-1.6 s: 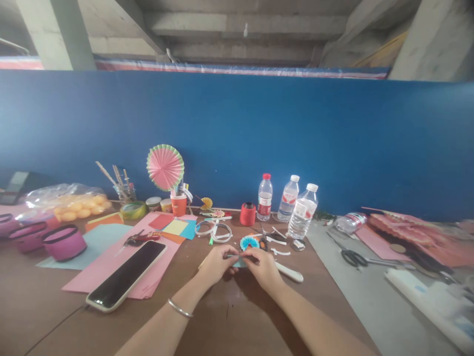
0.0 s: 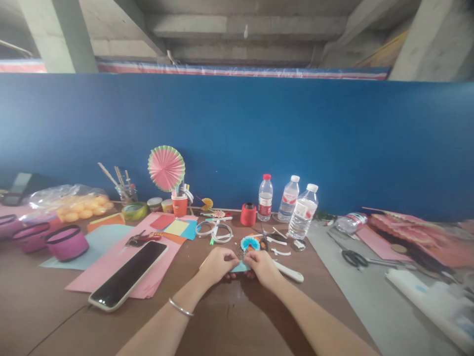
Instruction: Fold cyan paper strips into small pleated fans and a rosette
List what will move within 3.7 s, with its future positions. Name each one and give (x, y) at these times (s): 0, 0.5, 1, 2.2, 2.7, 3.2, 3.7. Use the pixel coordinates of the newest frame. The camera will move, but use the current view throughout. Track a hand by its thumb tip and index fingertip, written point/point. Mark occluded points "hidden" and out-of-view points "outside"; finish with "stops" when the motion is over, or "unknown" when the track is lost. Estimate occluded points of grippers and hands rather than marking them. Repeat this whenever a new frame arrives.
left hand: (239, 260)/(239, 266) (240, 259)/(237, 266) (226, 246)/(227, 251) (235, 266)/(238, 267) (232, 270)/(236, 273) (234, 271)/(236, 276) (227, 278)/(237, 275)
right hand: (244, 258)/(246, 268) (245, 257)/(246, 264) (251, 252)/(252, 259) (248, 267)/(245, 268) (250, 271)/(245, 273) (252, 272)/(244, 273) (257, 272)/(253, 275)

